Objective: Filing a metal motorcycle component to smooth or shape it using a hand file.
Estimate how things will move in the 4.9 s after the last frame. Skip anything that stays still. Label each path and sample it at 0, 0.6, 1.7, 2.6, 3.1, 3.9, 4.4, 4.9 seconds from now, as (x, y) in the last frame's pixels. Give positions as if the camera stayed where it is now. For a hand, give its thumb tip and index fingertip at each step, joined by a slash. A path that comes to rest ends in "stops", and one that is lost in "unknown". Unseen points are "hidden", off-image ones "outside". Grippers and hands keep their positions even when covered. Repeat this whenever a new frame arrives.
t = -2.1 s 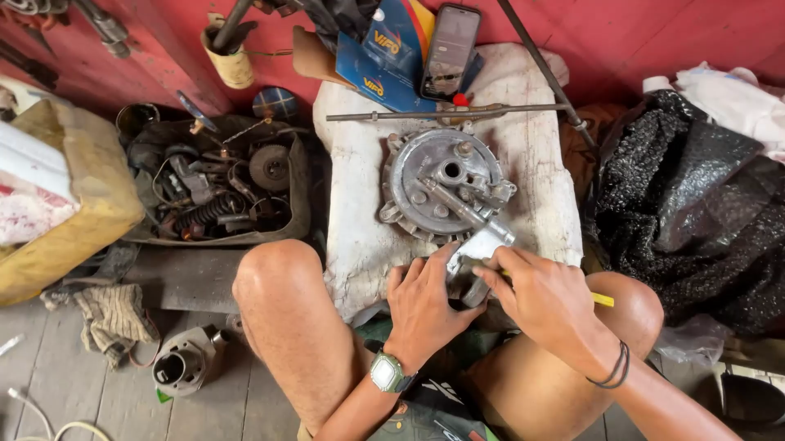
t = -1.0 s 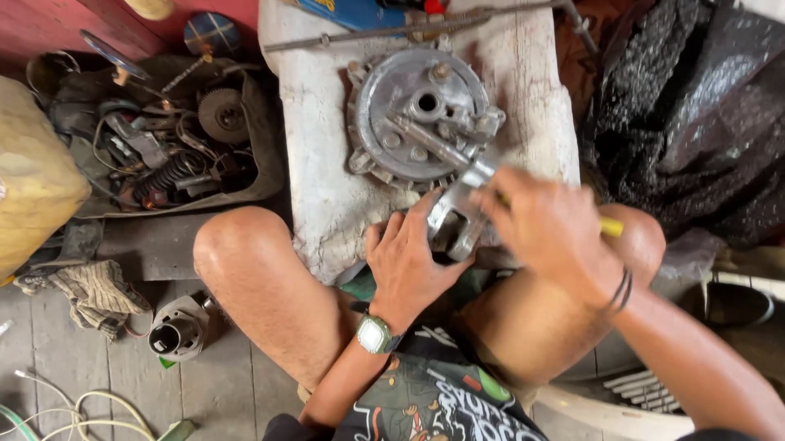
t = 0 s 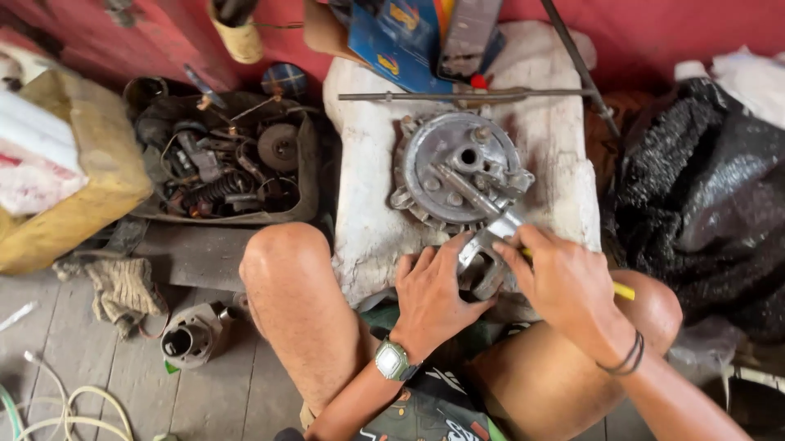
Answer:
yellow-handled hand file: (558, 267) (562, 249) (549, 269) (559, 257) (557, 267) (562, 255) (557, 259) (557, 261)
right hand: (503, 250)/(520, 250) (513, 231)/(525, 242) (498, 259)/(512, 260) (505, 239)/(519, 247) (501, 250)/(517, 254) (510, 236)/(523, 246) (509, 244)/(527, 249) (504, 243)/(520, 251)

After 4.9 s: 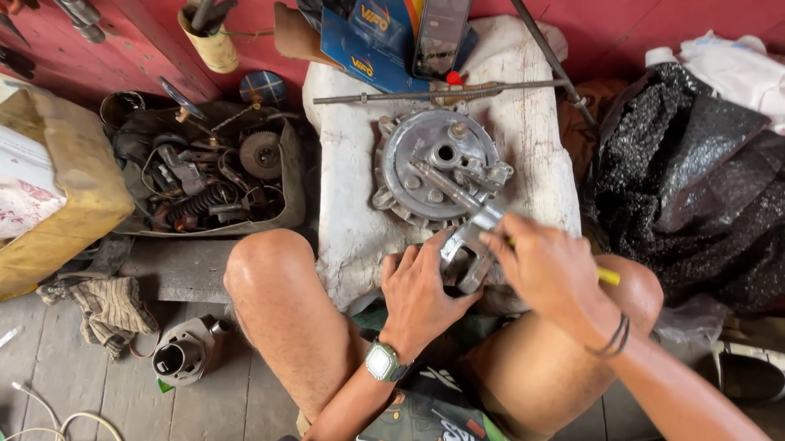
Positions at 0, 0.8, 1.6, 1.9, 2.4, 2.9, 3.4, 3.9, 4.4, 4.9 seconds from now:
right hand: (489, 238)/(505, 244) (488, 239)/(506, 247) (490, 236)/(501, 250) (485, 248)/(502, 252) (482, 236)/(509, 249) (491, 227)/(513, 233) (481, 228)/(507, 241) (476, 249)/(497, 256) (475, 249)/(498, 257) (484, 233)/(506, 245)

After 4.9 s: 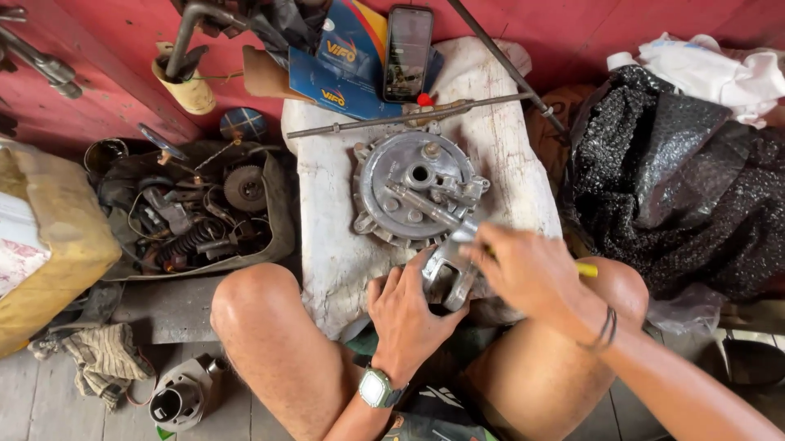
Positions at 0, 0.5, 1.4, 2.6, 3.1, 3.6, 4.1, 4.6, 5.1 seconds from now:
yellow-handled hand file: (520, 255) (520, 247) (515, 265) (519, 267) (522, 264) (532, 263) (535, 257) (540, 255) (547, 247)
forked silver metal part with shaft: (456, 249) (455, 247) (454, 245) (457, 247) (456, 253) (462, 256) (466, 259) stops
left hand: (462, 301)/(427, 249) (461, 298)/(425, 246) (461, 302)/(427, 247) (463, 302)/(430, 247) (467, 299)/(430, 251) (476, 300)/(434, 251) (478, 303)/(438, 256) stops
right hand: (465, 246)/(488, 255) (466, 237)/(491, 246) (461, 258)/(484, 261) (463, 257)/(487, 263) (475, 251)/(487, 261) (483, 254)/(499, 257) (485, 243)/(501, 254) (487, 246)/(501, 253) (488, 238)/(502, 250)

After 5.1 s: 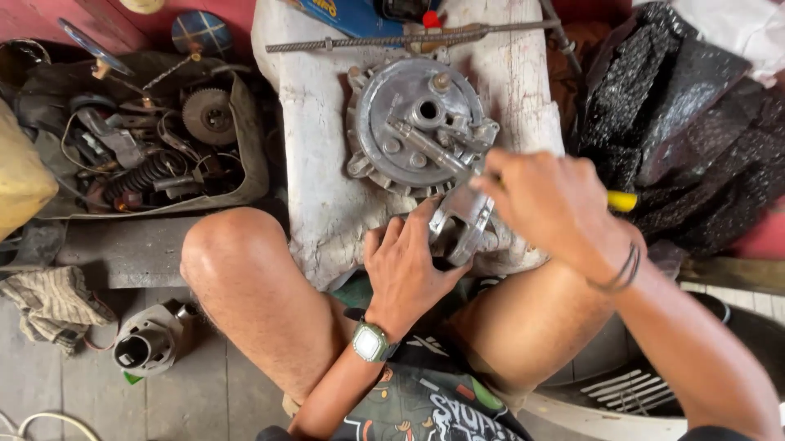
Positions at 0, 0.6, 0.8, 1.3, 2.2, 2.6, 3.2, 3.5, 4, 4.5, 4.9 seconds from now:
yellow-handled hand file: (552, 189) (518, 226) (521, 231) (521, 223) (523, 202) (526, 211) (531, 211) (537, 208) (526, 149) (492, 176) (491, 169)
forked silver metal part with shaft: (466, 202) (459, 195) (461, 196) (458, 196) (452, 193) (448, 192) (441, 195) (440, 192) (443, 195) (430, 204) (431, 203)
left hand: (469, 254)/(434, 203) (466, 255)/(428, 200) (465, 255)/(430, 197) (464, 247)/(430, 194) (458, 240)/(422, 190) (450, 246)/(418, 193) (436, 247)/(400, 194) (439, 241)/(399, 195) (442, 240)/(399, 197) (437, 248)/(393, 203) (436, 248)/(393, 204)
right hand: (487, 177)/(499, 192) (466, 217)/(483, 222) (470, 219)/(487, 221) (468, 206)/(482, 210) (471, 187)/(489, 196) (477, 202)/(487, 196) (501, 213)/(508, 202) (529, 208)/(526, 198) (503, 149)/(529, 168) (461, 177)/(488, 193) (454, 167)/(482, 184)

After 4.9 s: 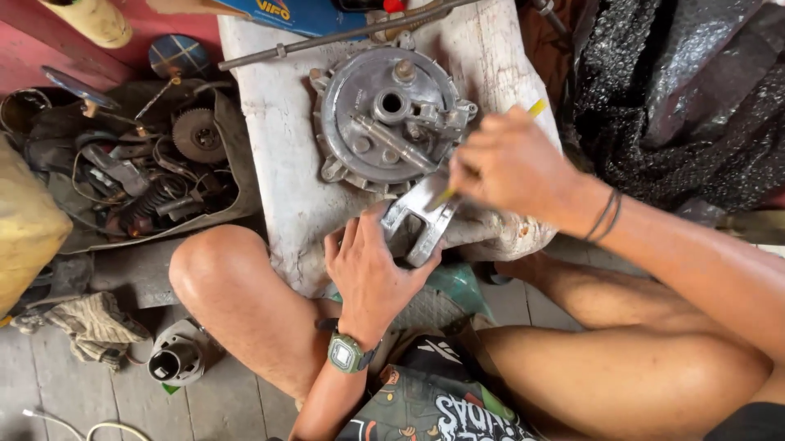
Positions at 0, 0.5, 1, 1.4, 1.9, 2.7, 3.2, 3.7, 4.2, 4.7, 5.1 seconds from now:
yellow-handled hand file: (487, 157) (553, 130) (487, 172) (509, 148) (488, 144) (493, 142) (484, 156) (478, 160) (475, 161) (478, 163) (490, 158)
left hand: (438, 244)/(387, 205) (439, 252)/(389, 211) (439, 248)/(387, 203) (441, 253)/(383, 198) (437, 247)/(389, 204) (438, 241)/(413, 192) (440, 248)/(396, 195) (434, 245)/(387, 199) stops
right hand: (447, 160)/(480, 174) (530, 120)/(551, 151) (451, 170)/(480, 196) (477, 141)/(496, 166) (459, 134)/(477, 159) (452, 142)/(485, 160) (448, 161)/(479, 179) (442, 161)/(474, 183) (436, 175)/(468, 190) (438, 173)/(468, 193) (446, 170)/(470, 180)

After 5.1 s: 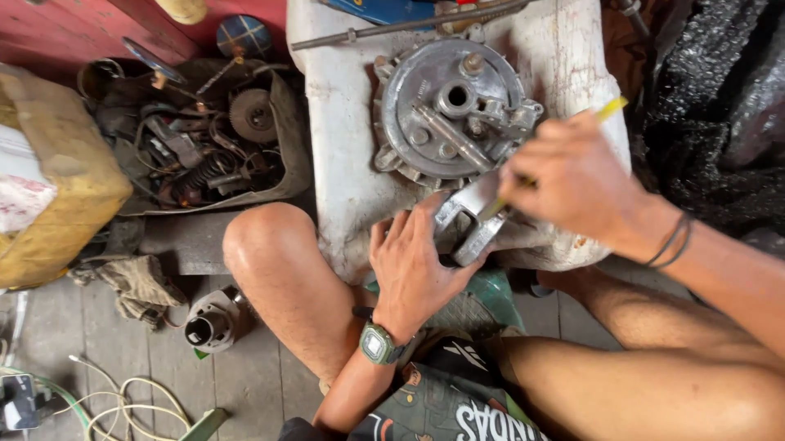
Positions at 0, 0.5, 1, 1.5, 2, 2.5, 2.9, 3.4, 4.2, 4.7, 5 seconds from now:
yellow-handled hand file: (549, 160) (546, 160) (553, 145) (538, 131) (528, 141) (538, 145) (536, 156) (551, 144) (541, 154) (532, 144) (527, 142)
forked silver metal part with shaft: (477, 200) (476, 203) (485, 193) (480, 186) (484, 193) (482, 200) (484, 206) (485, 203) (478, 197) (466, 187) (467, 183)
left hand: (487, 244)/(439, 191) (482, 244)/(436, 192) (486, 239)/(447, 186) (485, 232)/(439, 185) (483, 241)/(444, 192) (489, 241)/(445, 190) (490, 242)/(448, 191) (487, 245)/(445, 191) (485, 235)/(442, 194) (482, 230)/(422, 187) (479, 231)/(423, 193)
right hand: (500, 169)/(524, 183) (491, 174)/(530, 189) (503, 158)/(538, 169) (493, 138)/(520, 160) (488, 152)/(507, 168) (490, 151)/(523, 175) (491, 157)/(521, 179) (510, 139)/(535, 172) (493, 161)/(520, 170) (481, 152)/(511, 170) (490, 153)/(510, 168)

